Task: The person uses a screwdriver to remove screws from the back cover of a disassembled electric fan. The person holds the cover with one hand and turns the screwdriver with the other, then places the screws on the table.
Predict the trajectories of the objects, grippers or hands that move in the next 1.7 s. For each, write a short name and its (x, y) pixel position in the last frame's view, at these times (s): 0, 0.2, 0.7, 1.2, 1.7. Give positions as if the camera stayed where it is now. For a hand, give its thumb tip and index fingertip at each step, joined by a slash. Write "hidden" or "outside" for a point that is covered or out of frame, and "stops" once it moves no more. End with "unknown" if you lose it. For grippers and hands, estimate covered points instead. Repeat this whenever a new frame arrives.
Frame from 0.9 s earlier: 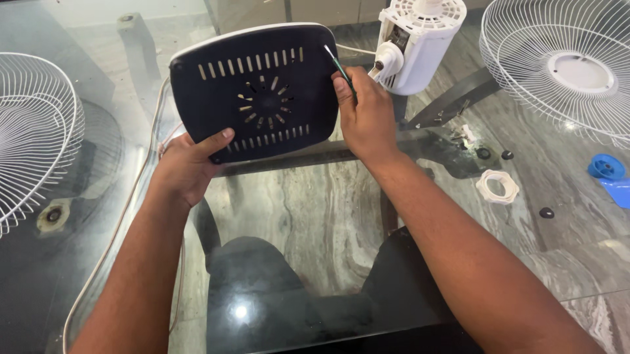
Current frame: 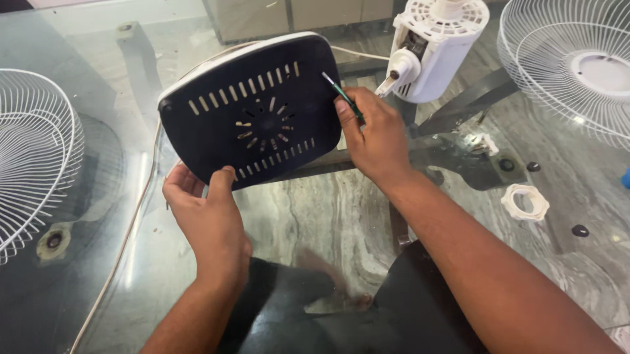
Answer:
left hand: (226, 169)/(190, 161) (220, 168)/(190, 162) (229, 164)/(183, 151) (247, 158)/(208, 135) (250, 157)/(222, 134)

